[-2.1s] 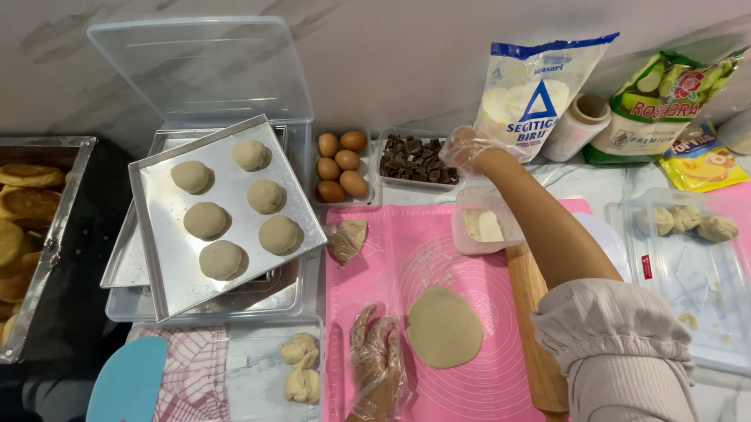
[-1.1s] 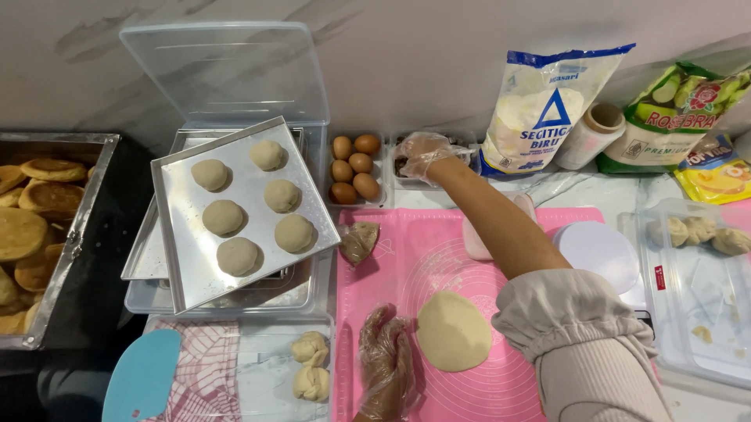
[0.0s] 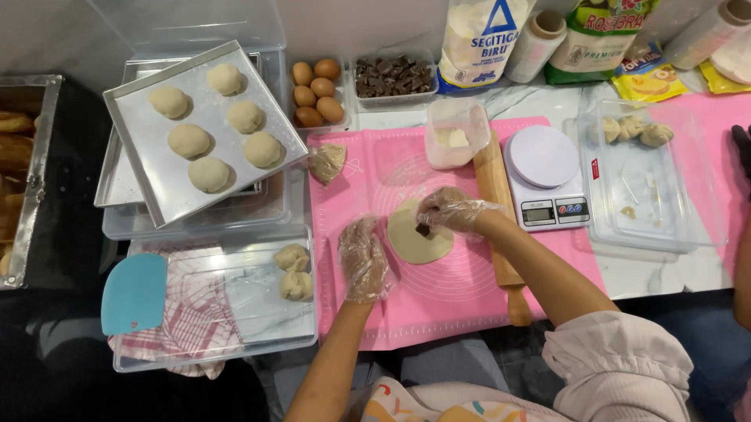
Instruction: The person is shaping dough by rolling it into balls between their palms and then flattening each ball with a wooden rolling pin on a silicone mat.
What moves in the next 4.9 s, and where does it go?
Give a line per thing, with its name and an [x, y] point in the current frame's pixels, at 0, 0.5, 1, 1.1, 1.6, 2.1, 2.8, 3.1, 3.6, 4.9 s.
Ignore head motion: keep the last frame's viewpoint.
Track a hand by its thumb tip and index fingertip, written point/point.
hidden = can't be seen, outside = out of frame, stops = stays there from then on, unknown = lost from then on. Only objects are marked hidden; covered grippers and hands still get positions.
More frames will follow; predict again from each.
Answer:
left hand: [373, 238]/[377, 221] [392, 218]/[390, 215] [409, 221]/[409, 209] [411, 225]/[414, 211] [410, 217]/[412, 205] [412, 211]/[407, 209] [406, 215]/[411, 203] [416, 225]/[414, 204] [419, 226]/[413, 206] [424, 234]/[418, 203]
right hand: [425, 220]/[417, 220] [448, 224]/[446, 220] [440, 232]/[441, 222] [441, 228]/[440, 219] [423, 221]/[416, 215] [433, 215]/[434, 200] [419, 209]/[414, 206] [421, 208]/[416, 200] [415, 205]/[412, 190] [424, 222]/[420, 216]

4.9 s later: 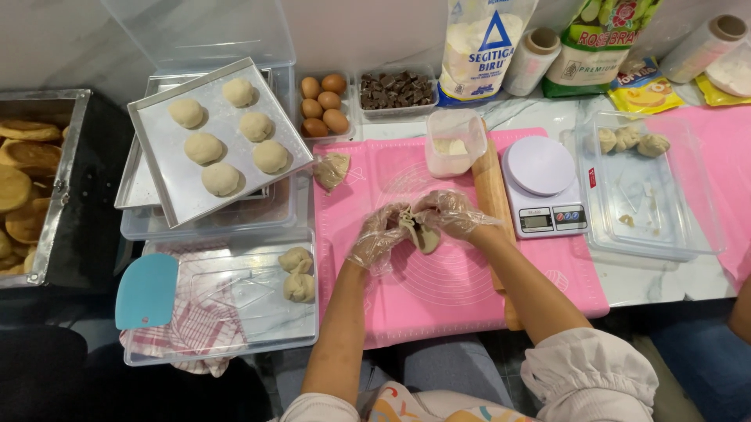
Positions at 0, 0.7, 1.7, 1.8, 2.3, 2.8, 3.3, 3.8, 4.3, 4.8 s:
left hand: [421, 232]/[415, 202] [416, 230]/[411, 208] [424, 234]/[421, 205] [425, 234]/[419, 203] [417, 226]/[413, 203] [424, 233]/[421, 205] [415, 229]/[409, 203] [418, 227]/[415, 210] [419, 233]/[415, 217] [415, 227]/[415, 217]
right hand: [421, 222]/[417, 216] [424, 219]/[420, 212] [422, 215]/[418, 209] [419, 214]/[415, 209] [433, 229]/[429, 217] [420, 215]/[418, 209] [427, 236]/[424, 219] [425, 228]/[418, 208] [430, 233]/[428, 214] [415, 228]/[410, 215]

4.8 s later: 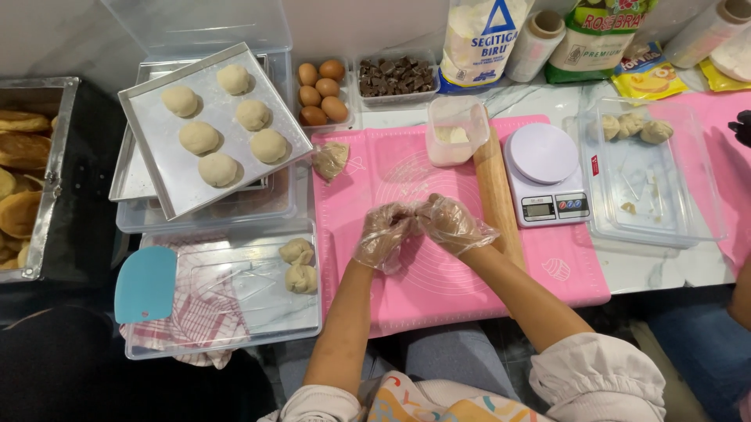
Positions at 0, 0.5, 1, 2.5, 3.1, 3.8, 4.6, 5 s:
dough piece: [413, 216] [414, 211] [415, 202] [402, 215] [396, 207] [400, 205] stops
left hand: [417, 220]/[417, 211] [384, 195]/[391, 188] [385, 194]/[390, 185] [400, 194]/[406, 191] [374, 185]/[403, 185] [395, 197]/[409, 193] [397, 201]/[405, 199] [392, 191]/[411, 191]
right hand: [415, 221]/[410, 208] [437, 201]/[423, 191] [427, 200]/[424, 185] [404, 223]/[404, 213] [407, 212]/[412, 197] [402, 222]/[401, 211] [415, 216]/[426, 218] [413, 223]/[412, 207]

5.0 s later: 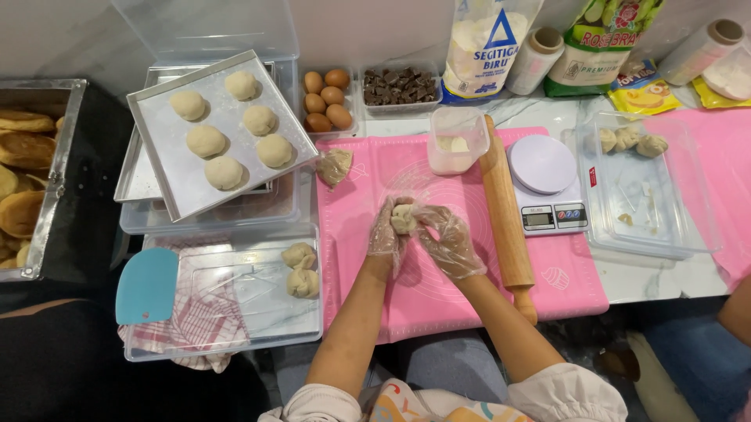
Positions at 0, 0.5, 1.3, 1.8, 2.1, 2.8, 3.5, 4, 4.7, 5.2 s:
left hand: [392, 200]/[411, 200] [416, 211]/[418, 201] [398, 205]/[409, 205] [396, 204]/[401, 203] [371, 198]/[391, 186] [363, 206]/[373, 184] [339, 219]/[336, 190] [342, 216]/[328, 196] [337, 210]/[333, 186] [363, 203]/[344, 189]
right hand: [412, 232]/[412, 216] [411, 219]/[409, 213] [396, 223]/[403, 214] [401, 225]/[401, 220] [422, 213]/[416, 202] [438, 185]/[435, 165] [450, 143]/[455, 137] [433, 186]/[427, 187] [471, 147]/[467, 123] [417, 217]/[424, 186]

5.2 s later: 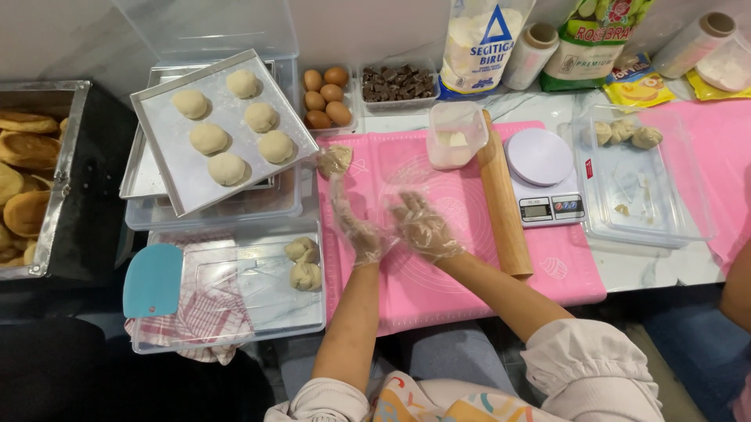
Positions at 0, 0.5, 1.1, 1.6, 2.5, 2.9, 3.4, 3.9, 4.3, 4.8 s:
dough piece: [410, 218] [424, 216] [430, 220] [423, 223] [424, 225] [414, 236] [415, 224] [426, 220] stops
left hand: [362, 198]/[343, 184] [402, 253]/[380, 216] [379, 244]/[357, 216] [430, 226]/[421, 203] [361, 212]/[373, 193] [362, 199]/[377, 185] [359, 203]/[374, 182] [389, 214]/[400, 193] [370, 232]/[382, 212] [402, 231]/[411, 204]
right hand: [416, 211]/[422, 181] [427, 204]/[413, 195] [396, 226]/[398, 211] [421, 206]/[425, 184] [397, 218]/[403, 199] [403, 250]/[398, 225] [421, 203]/[416, 192] [427, 209]/[428, 190] [409, 233]/[408, 215] [458, 205]/[434, 190]

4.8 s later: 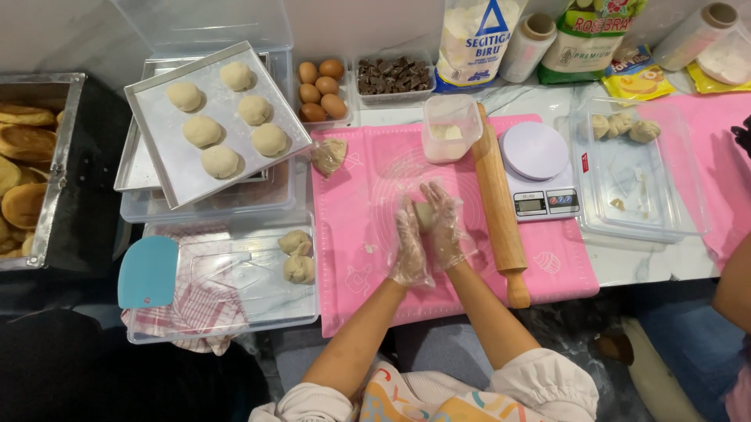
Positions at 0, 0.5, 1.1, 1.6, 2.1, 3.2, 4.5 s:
dough piece: [424, 215] [411, 217] [411, 217] [408, 216] [410, 214] [406, 218] [416, 219]
left hand: [397, 226]/[406, 198] [358, 200]/[373, 177] [354, 213]/[364, 189] [379, 218]/[371, 188] [407, 209]/[406, 196] [369, 212]/[361, 191] [365, 208]/[357, 186]
right hand: [453, 199]/[430, 184] [469, 204]/[449, 188] [439, 193]/[433, 182] [401, 231]/[398, 200] [416, 183]/[407, 170] [405, 211]/[401, 199] [400, 219]/[409, 213]

